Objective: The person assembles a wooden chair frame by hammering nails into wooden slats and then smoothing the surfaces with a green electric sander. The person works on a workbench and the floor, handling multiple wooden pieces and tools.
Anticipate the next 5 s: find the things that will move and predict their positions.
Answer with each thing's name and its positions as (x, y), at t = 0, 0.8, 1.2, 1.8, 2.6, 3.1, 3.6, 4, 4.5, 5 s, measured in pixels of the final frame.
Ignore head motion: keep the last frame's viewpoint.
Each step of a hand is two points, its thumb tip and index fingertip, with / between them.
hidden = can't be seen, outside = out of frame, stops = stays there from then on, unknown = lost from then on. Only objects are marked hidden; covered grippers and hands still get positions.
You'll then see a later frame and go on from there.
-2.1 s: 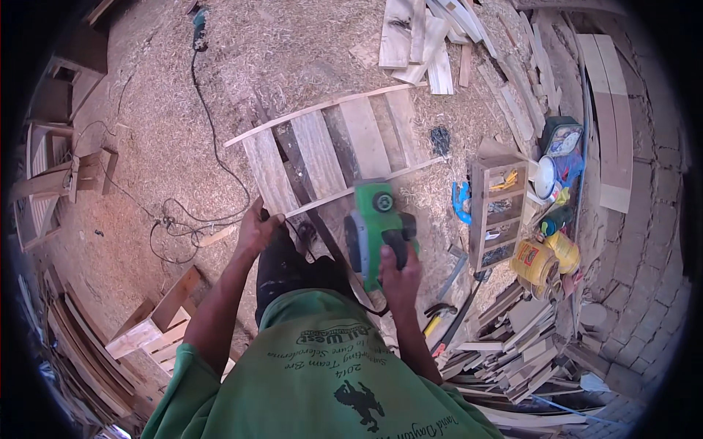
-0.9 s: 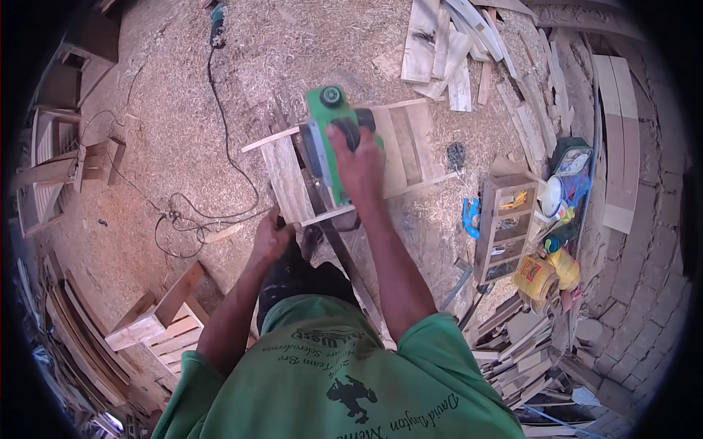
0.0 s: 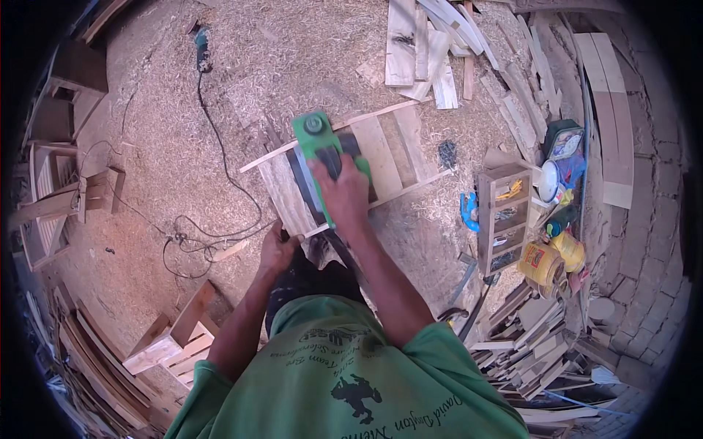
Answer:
green electric planer: (326, 165) (391, 265) (359, 235) (334, 194) (377, 241) (331, 188) (400, 244) (433, 306) (361, 270) (325, 247)
slatted wooden side panel: (347, 167) (305, 183) (304, 185) (305, 191) (306, 184) (304, 189) (301, 186) (354, 166) (358, 159) (359, 164)
left hand: (300, 240)/(293, 221) (252, 232)/(246, 230) (254, 233)/(247, 232) (257, 238)/(248, 235) (254, 233)/(246, 232) (258, 237)/(248, 240) (235, 200)/(219, 207) (302, 198)/(288, 197) (298, 176)/(280, 177) (274, 160)/(267, 156)
right hand: (317, 166)/(340, 165) (394, 277)/(402, 275) (356, 258)/(371, 256) (326, 210)/(346, 211) (379, 258)/(390, 255) (325, 205)/(346, 205) (407, 256)/(411, 254) (444, 312)/(437, 312) (358, 296)/(376, 286) (314, 274)/(335, 271)

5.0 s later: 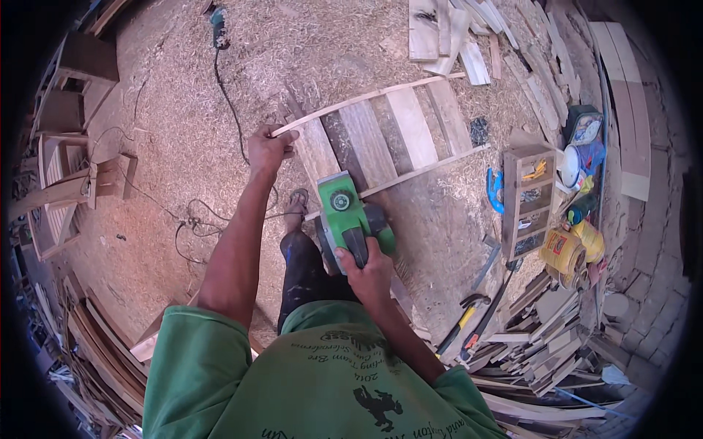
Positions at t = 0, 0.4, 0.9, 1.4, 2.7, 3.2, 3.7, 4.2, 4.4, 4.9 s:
green electric planer: (349, 223) (338, 192) (354, 168) (340, 227) (350, 196) (356, 226) (340, 182) (337, 132) (394, 208) (407, 284)
left hand: (295, 133)/(288, 130) (295, 133)/(290, 135) (279, 121)/(285, 128) (279, 130)/(282, 128) (295, 129)/(292, 132) (284, 125)/(289, 132) (281, 126)/(290, 133) (273, 120)/(278, 122) (314, 129)/(290, 117) (302, 114)/(296, 116)
right hand: (337, 251)/(359, 249) (325, 217)/(350, 217) (350, 178)/(368, 177) (331, 256)/(350, 251) (346, 209)/(365, 206) (351, 256)/(370, 253) (331, 207)/(355, 205) (335, 130)/(353, 135) (394, 217)/(405, 214) (404, 296)/(413, 297)

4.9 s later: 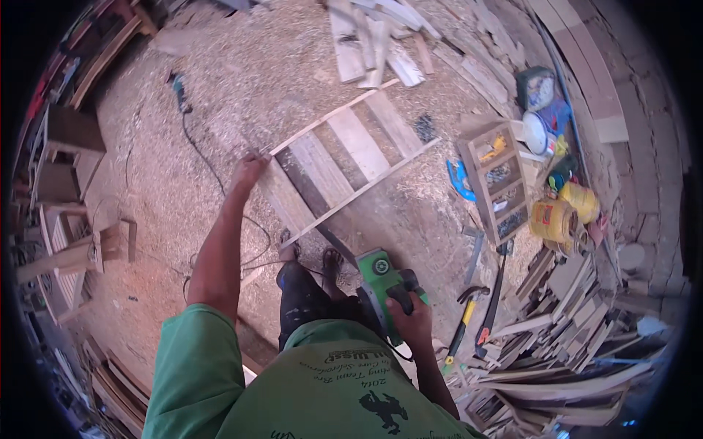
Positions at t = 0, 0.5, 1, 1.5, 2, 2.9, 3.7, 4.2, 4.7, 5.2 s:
green electric planer: (389, 290) (368, 264) (305, 218) (262, 158) (265, 153) (418, 193) (350, 160) (359, 247) (359, 247) hidden
slatted wooden side panel: (343, 160) (344, 158) (347, 160) (346, 162) (347, 163) (200, 274) (276, 394) (287, 420) outside outside
left hand: (268, 156)/(265, 159) (256, 155)/(258, 162) (249, 174)/(258, 175) (252, 179)/(259, 180) (248, 177)/(259, 177) (159, 345)/(149, 338) (262, 425)/(263, 422) (288, 430)/(284, 429) outside outside
right hand: (387, 301)/(399, 302) (362, 286)/(380, 280) (307, 247)/(327, 243) (263, 182)/(288, 181) (276, 174)/(295, 170) (398, 188)/(407, 188) (338, 145)/(357, 124) (326, 420)/(291, 408) outside outside/(241, 432)

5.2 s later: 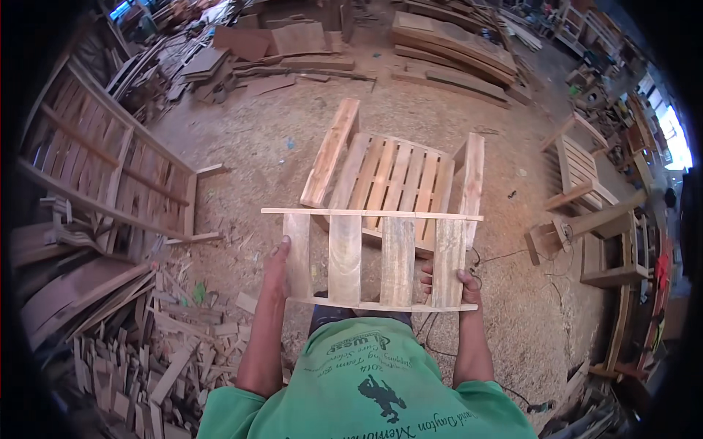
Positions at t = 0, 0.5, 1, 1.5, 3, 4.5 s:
slatted wooden side panel: (371, 259) (341, 223) (339, 173) (373, 121) (350, 162) (348, 157)
left hand: (287, 238)/(294, 243) (265, 207)/(270, 218) (294, 149)/(291, 165) (379, 123)/(371, 120) (349, 216)/(328, 207) (350, 221)/(324, 213)
right hand: (464, 270)/(431, 261) (450, 266)/(444, 266) (344, 214)/(351, 192) (361, 166)/(377, 159) (353, 150)/(344, 160) (353, 134)/(357, 138)

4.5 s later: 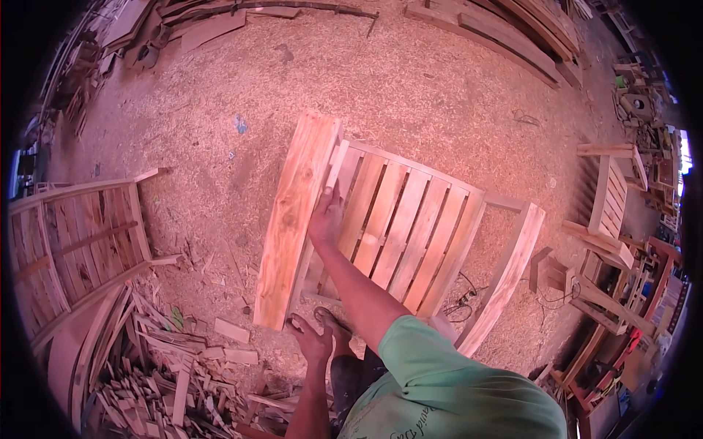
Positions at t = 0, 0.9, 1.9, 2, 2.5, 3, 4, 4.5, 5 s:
slatted wooden side panel: (321, 219) (323, 240) (316, 233) (316, 233) (316, 233) (316, 233) (310, 229) (311, 220) (311, 219)
yellow and black claw hammer: hidden outside outside outside outside (396, 408) (356, 286) (349, 279) (370, 253)
left hand: (326, 325)/(291, 314) (307, 339)/(287, 332) outside outside (312, 433)/(300, 428) (325, 355)/(310, 335) (302, 256)/(258, 225) (301, 254)/(258, 222) (306, 232)/(266, 194)
right hand: (329, 189)/(338, 179) (359, 173)/(357, 171) (363, 395)/(367, 377) (365, 398)/(367, 381) outside/(323, 438) (370, 365)/(375, 349) (332, 280)/(341, 263) (331, 268)/(331, 240) (345, 256)/(355, 229)

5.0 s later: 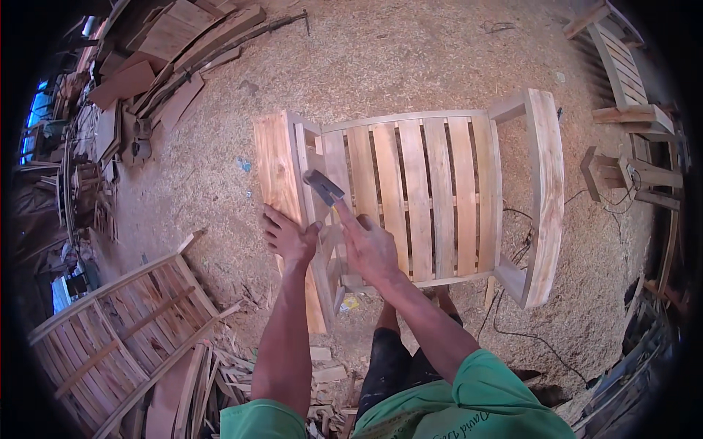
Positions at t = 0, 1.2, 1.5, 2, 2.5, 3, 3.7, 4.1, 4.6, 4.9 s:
slatted wooden side panel: (319, 214) (321, 214) (316, 213) (316, 216) (321, 232) (326, 247) (326, 247) (326, 247) (326, 247) (324, 200)
yellow and black claw hammer: (346, 214) (345, 204) (367, 198) (399, 235) (335, 180) (273, 192) (298, 184) (257, 197) (374, 188) (353, 199)
left hand: (316, 227)/(262, 208) (317, 231)/(265, 213) (315, 230)/(263, 211) (315, 229)/(262, 210) (326, 218)/(277, 201) (316, 206)/(295, 192) (321, 203)/(305, 193) (321, 209)/(305, 197) (320, 221)/(275, 202) (319, 219)/(272, 201)
right hand: (347, 233)/(339, 200) (344, 202)/(331, 176) (362, 185)/(376, 160) (396, 240)/(403, 230) (302, 215)/(306, 176) (251, 212)/(251, 212) (287, 201)/(290, 198) (243, 218)/(236, 207) (344, 201)/(355, 173) (344, 211)/(343, 182)

